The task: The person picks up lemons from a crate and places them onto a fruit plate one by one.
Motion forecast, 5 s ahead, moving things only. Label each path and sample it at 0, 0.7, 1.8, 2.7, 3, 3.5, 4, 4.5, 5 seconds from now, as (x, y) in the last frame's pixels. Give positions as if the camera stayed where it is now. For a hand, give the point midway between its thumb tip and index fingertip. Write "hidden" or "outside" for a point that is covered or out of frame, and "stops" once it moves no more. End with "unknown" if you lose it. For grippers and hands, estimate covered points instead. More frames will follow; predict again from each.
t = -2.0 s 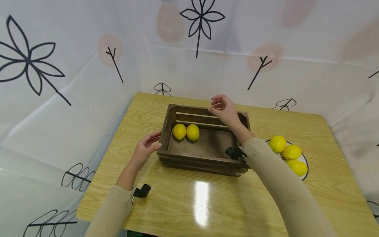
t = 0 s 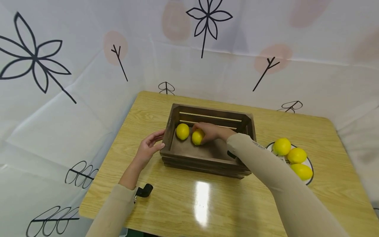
yellow lemon: (198, 136) (196, 131) (201, 119) (213, 118) (221, 119) (239, 120) (255, 124) (269, 126) (280, 130)
right hand: (202, 137) (199, 132) (205, 120) (219, 120) (227, 120) (246, 122) (262, 125) (276, 128) (288, 131)

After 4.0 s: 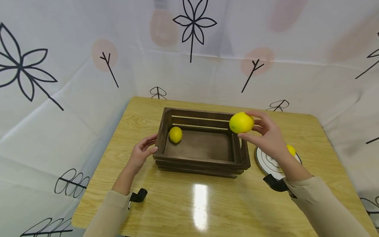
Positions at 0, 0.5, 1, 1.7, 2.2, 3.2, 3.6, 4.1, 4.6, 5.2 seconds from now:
yellow lemon: (241, 123) (254, 125) (266, 128) (275, 136) (275, 143) (267, 154) stops
right hand: (248, 124) (261, 126) (273, 129) (280, 137) (280, 144) (273, 153) (274, 155) (278, 157) (287, 153) (288, 141)

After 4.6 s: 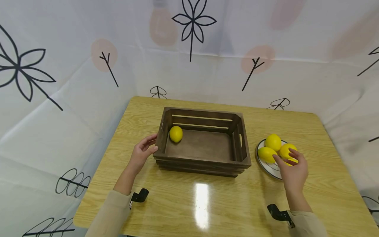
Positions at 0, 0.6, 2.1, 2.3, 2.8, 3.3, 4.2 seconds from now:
right hand: (288, 152) (289, 140) (275, 115) (274, 112) (266, 105) (254, 102) (234, 96)

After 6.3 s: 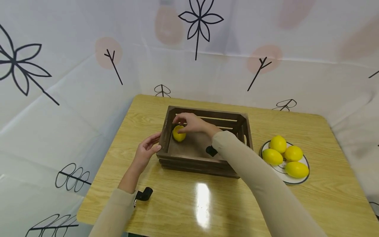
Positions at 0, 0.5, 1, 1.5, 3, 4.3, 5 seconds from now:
yellow lemon: (179, 134) (179, 133) (183, 135) (185, 133) (195, 113) (238, 122) (266, 128)
right hand: (180, 128) (184, 133) (187, 137) (188, 133) (200, 111) (245, 120) (274, 127)

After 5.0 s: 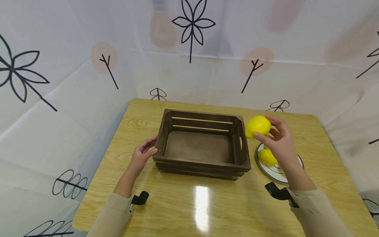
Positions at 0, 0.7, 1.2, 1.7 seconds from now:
yellow lemon: (258, 127) (276, 141) (280, 150) (282, 162)
right hand: (266, 126) (284, 138) (289, 148) (292, 160)

